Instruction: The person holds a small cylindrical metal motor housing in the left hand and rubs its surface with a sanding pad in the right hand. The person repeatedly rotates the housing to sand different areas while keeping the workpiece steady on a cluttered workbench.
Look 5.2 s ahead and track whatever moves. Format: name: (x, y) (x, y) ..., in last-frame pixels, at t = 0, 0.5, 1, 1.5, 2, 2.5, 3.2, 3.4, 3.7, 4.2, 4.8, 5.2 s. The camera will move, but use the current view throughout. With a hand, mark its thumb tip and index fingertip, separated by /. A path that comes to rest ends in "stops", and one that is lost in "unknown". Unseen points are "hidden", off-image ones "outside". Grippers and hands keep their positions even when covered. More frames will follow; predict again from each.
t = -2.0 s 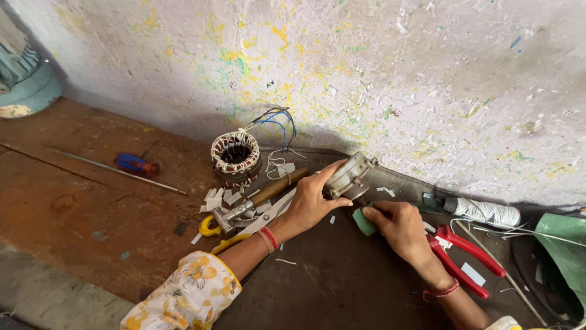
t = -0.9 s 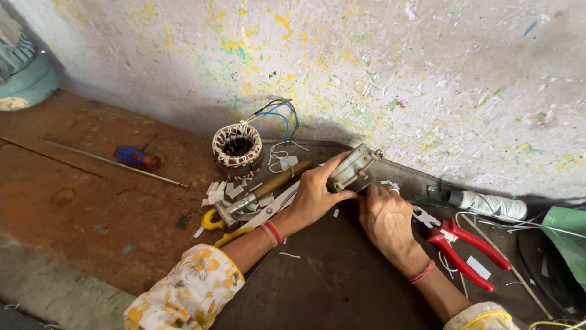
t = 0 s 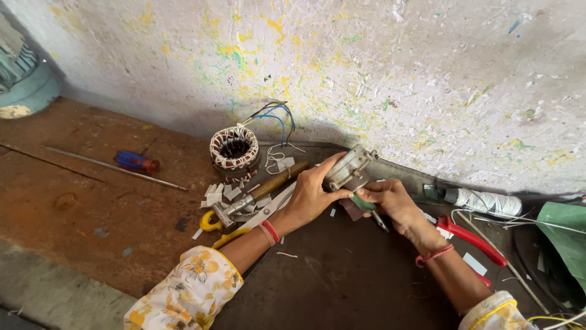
green and brown sandpaper piece: (357, 206) (351, 210) (370, 203) (351, 217) (356, 211) (358, 224) (349, 212) (357, 218) (348, 212) (350, 213) (352, 216) (354, 220)
right hand: (357, 188)/(351, 189) (360, 198)/(368, 195) (372, 199)/(380, 184) (347, 207)/(362, 200) (354, 196)/(351, 199) (358, 207)/(369, 202) (356, 200)/(365, 202) (362, 205)/(371, 206) (354, 196)/(362, 201) (358, 201)/(366, 204) (359, 201)/(368, 204) (361, 204)/(370, 209)

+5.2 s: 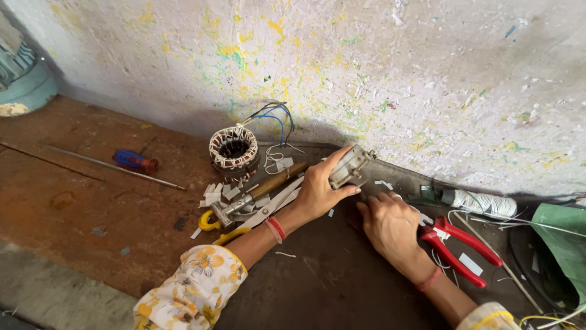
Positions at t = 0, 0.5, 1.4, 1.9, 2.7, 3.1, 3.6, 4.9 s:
green and brown sandpaper piece: (355, 220) (363, 204) (351, 209) (355, 210) (362, 212) (367, 210) (348, 210) hidden
right hand: (362, 204)/(371, 209) (365, 201)/(378, 186) (359, 197)/(366, 197) (358, 197)/(367, 197) (362, 200)/(371, 197) (372, 204)/(376, 196) (355, 200)/(365, 198) (355, 199)/(365, 200)

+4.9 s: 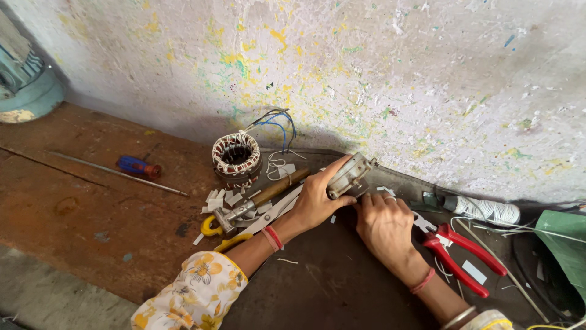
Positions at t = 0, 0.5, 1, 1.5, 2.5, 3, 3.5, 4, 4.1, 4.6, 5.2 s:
right hand: (358, 205)/(367, 206) (365, 207)/(370, 205) (357, 197)/(354, 203) (362, 203)/(369, 199) (365, 203)/(374, 203) (361, 201)/(367, 196) (359, 195)/(355, 195) (364, 204)/(371, 200) (360, 198)/(361, 197) (361, 205)/(369, 202) (364, 204)/(372, 198)

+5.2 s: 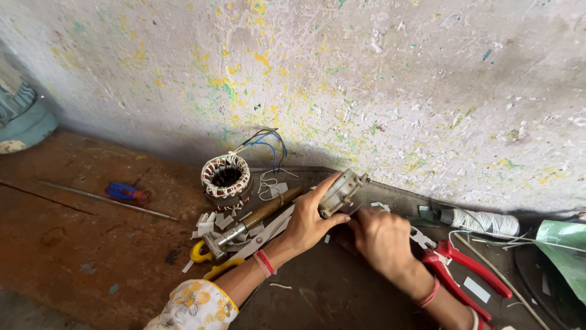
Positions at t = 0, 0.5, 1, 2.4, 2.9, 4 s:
right hand: (357, 223)/(366, 217) (364, 230)/(367, 225) (357, 225)/(367, 224) (354, 228)/(366, 228) (359, 227)/(367, 220) (352, 223)/(352, 228)

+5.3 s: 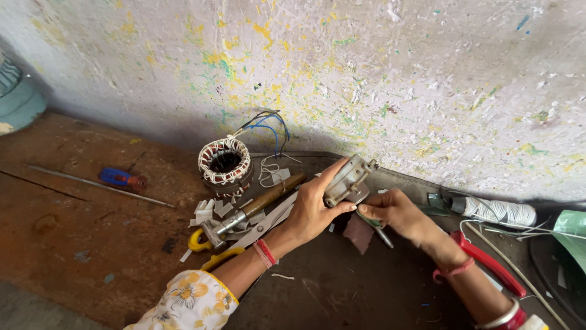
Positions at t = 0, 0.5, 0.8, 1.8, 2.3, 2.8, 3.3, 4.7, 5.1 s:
green and brown sandpaper piece: (361, 229) (355, 231) (357, 231) (359, 239) (357, 234) (344, 222) (353, 226) (368, 230) (369, 230)
right hand: (355, 208)/(362, 222) (357, 212)/(366, 214) (358, 213)/(365, 211) (360, 218)/(369, 214) (364, 218)/(371, 213) (357, 214)/(365, 215) (364, 212)/(364, 208) (368, 206)/(367, 198) (369, 204)/(368, 197)

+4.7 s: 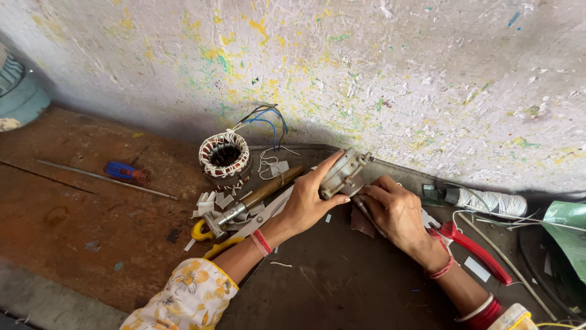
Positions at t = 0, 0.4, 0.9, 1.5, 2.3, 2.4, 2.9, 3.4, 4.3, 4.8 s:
green and brown sandpaper piece: (363, 220) (363, 220) (364, 219) (363, 220) (361, 218) (362, 218) (361, 218) (363, 218) (362, 215) (349, 212)
right hand: (363, 198)/(362, 190) (364, 196)/(363, 189) (362, 194)/(366, 192) (365, 199)/(364, 193) (368, 194)/(369, 189) (366, 195)/(368, 190) (366, 198)/(367, 191) (378, 197)/(376, 197) (370, 214)/(372, 200) (356, 209)/(365, 208)

